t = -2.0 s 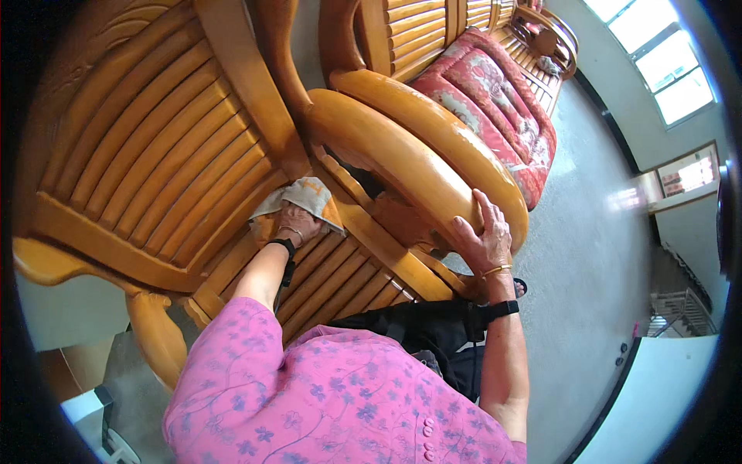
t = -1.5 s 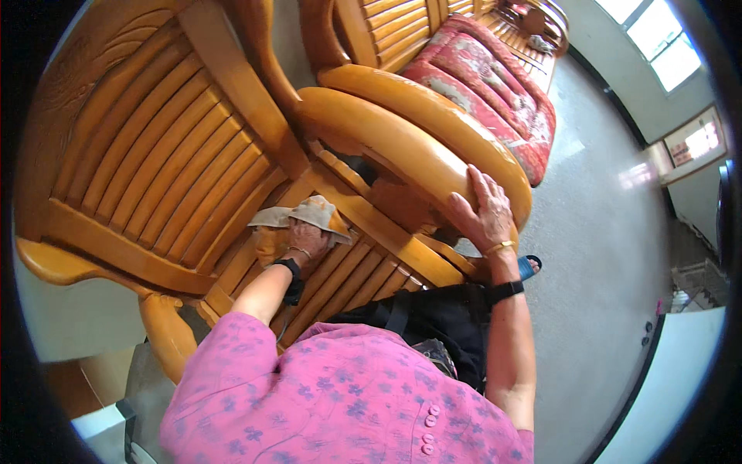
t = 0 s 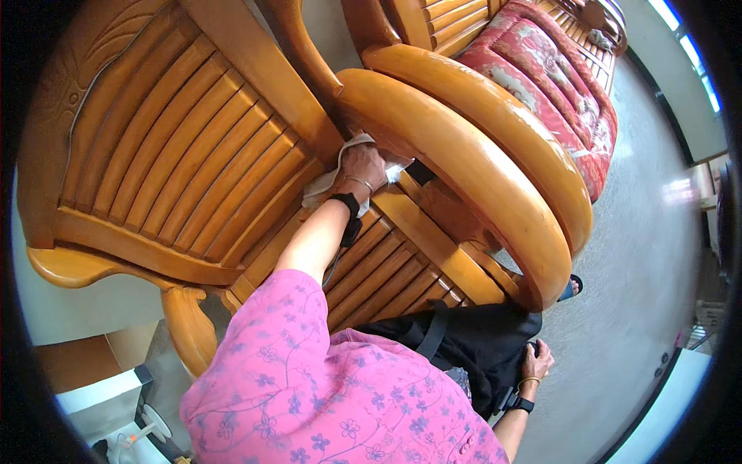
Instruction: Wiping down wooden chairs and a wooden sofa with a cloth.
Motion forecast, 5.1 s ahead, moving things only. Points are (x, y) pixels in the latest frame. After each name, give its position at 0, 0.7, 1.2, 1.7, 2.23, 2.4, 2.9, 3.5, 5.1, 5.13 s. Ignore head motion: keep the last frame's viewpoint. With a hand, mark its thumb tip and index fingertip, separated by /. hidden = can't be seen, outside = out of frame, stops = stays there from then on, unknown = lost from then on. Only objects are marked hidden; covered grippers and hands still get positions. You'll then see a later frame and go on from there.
orange and white cleaning cloth: (351, 172) (356, 177) (346, 205) (355, 177) (315, 231) (303, 241) (339, 196) (319, 210) (280, 256) (273, 258)
left hand: (377, 162)/(370, 152) (376, 149)/(371, 142) (359, 197)/(352, 189) (366, 166)/(361, 153) (321, 216)/(308, 201) (309, 226)/(295, 210) (350, 187)/(344, 178) (325, 204)/(316, 192) (287, 246)/(273, 237) (279, 248)/(266, 240)

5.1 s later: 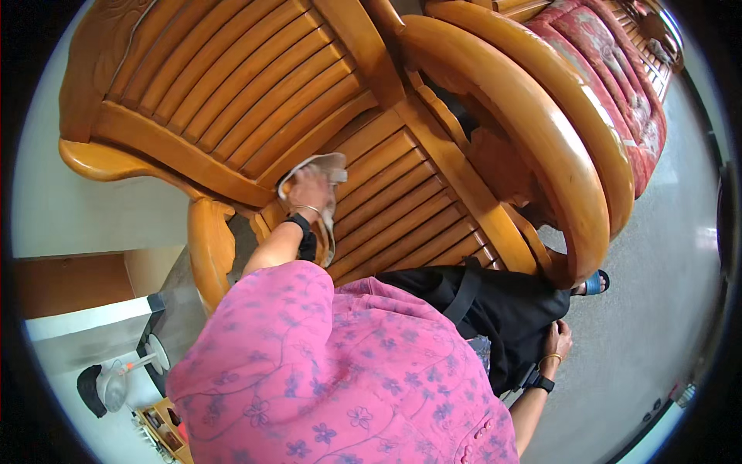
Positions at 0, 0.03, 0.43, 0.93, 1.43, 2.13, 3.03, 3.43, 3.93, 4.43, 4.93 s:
orange and white cleaning cloth: (318, 191) (310, 192) (304, 199) (299, 216) (287, 228) (406, 176) (416, 166) (410, 199) (476, 166) (451, 184) (524, 179)
left hand: (327, 182)/(314, 172) (319, 183)/(306, 174) (302, 186)/(279, 183) (297, 207)/(278, 209) (274, 210)/(267, 217) (431, 174)/(427, 167) (462, 166)/(464, 156) (458, 207)/(462, 195) (492, 136)/(486, 128) (454, 157)/(451, 150) (529, 194)/(529, 171)

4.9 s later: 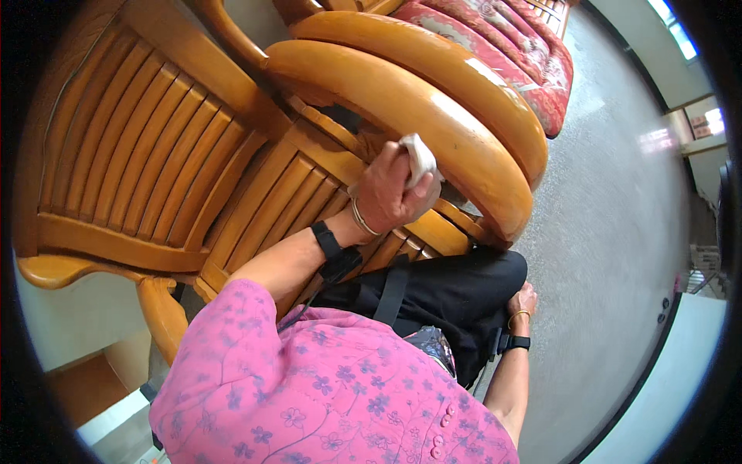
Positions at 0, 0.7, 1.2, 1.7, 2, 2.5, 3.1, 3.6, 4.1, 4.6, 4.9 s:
orange and white cleaning cloth: (415, 165) (386, 195) (402, 199) (389, 194) (312, 186) (287, 177) stops
left hand: (425, 177)/(417, 155) (411, 239)/(431, 206) (427, 234)/(436, 197) (402, 218)/(400, 202) (309, 198)/(308, 173) (281, 194)/(275, 177) (281, 197)/(271, 171) (282, 197)/(272, 174) (282, 197)/(271, 175) (284, 198)/(276, 184) (284, 199)/(275, 183)
right hand: (522, 289)/(517, 283) (507, 288)/(507, 284) (502, 277)/(506, 278) stops

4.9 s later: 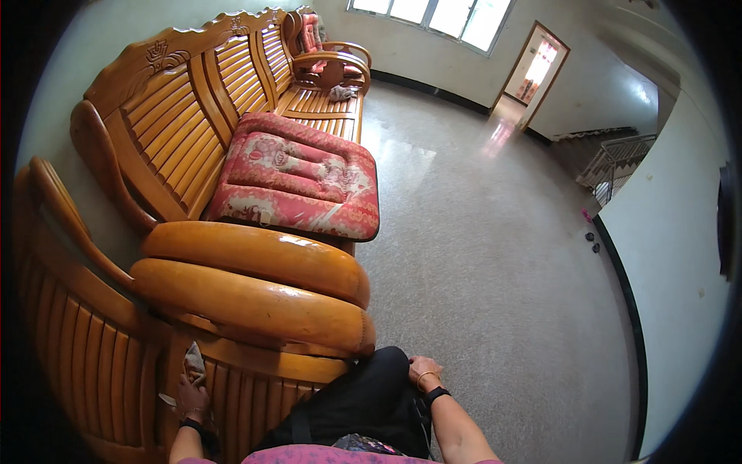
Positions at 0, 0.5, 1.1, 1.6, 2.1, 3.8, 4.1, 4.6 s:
orange and white cleaning cloth: (194, 369) (194, 367) (162, 342) (199, 274) (157, 251) (146, 328) (157, 348) hidden
left hand: (198, 390)/(185, 379) (198, 386)/(184, 377) (144, 337)/(140, 333) (235, 283)/(224, 255) (158, 256)/(148, 247) (141, 340)/(128, 326) (138, 342)/(134, 341) unknown
right hand: (406, 363)/(411, 361) (407, 362)/(410, 359) (415, 358)/(418, 355) (422, 357)/(420, 356) (423, 356)/(422, 355) (417, 355)/(419, 352) (416, 352)/(419, 350) (411, 346)/(417, 346)

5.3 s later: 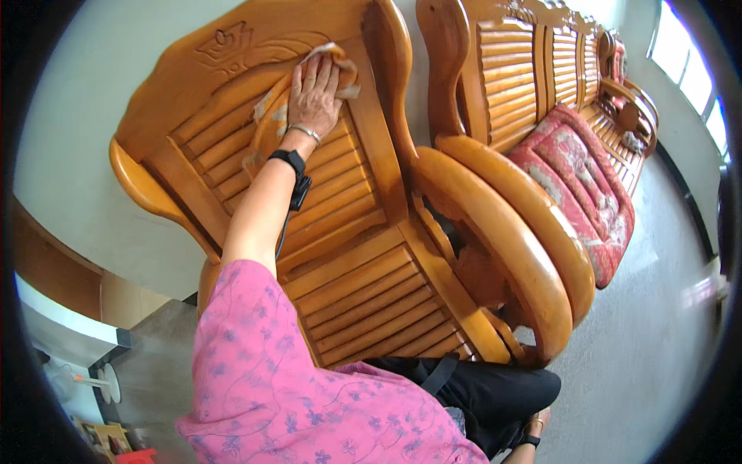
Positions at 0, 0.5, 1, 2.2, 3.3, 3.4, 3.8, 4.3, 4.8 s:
orange and white cleaning cloth: (296, 99) (327, 198) (298, 207) (332, 223) (365, 219) (364, 219) (316, 254) (276, 270) (281, 261)
left hand: (335, 99)/(332, 67) (357, 206)/(369, 180) (302, 219)/(298, 188) (333, 238)/(344, 212) (366, 228)/(376, 209) (365, 228)/(376, 209) (310, 260)/(320, 237) (275, 265)/(266, 255) (290, 259)/(270, 252)

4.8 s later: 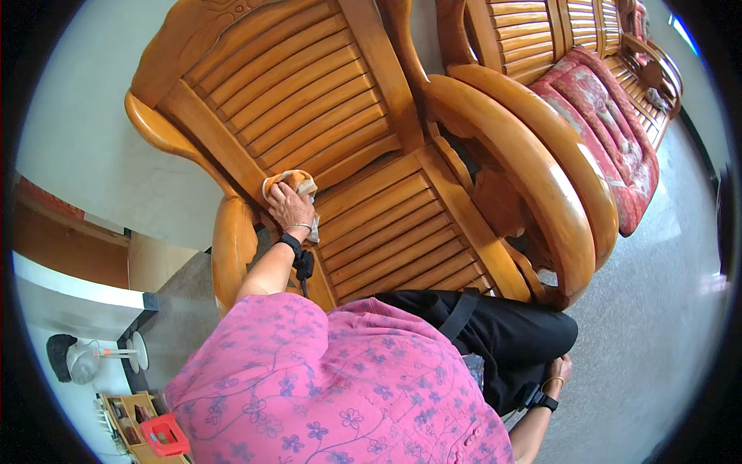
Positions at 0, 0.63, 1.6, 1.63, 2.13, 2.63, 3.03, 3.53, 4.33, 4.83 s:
orange and white cleaning cloth: (294, 195) (303, 190) (367, 158) (361, 158) (243, 123) (232, 121) (270, 161) (293, 200) (234, 147) (308, 118)
left hand: (303, 192)/(283, 186) (316, 191)/(297, 176) (360, 156)/(355, 128) (354, 158)/(348, 129) (240, 108)/(213, 91) (215, 92)/(178, 103) (235, 144)/(216, 160) (256, 198)/(276, 208) (218, 110)/(183, 126) (331, 118)/(310, 91)

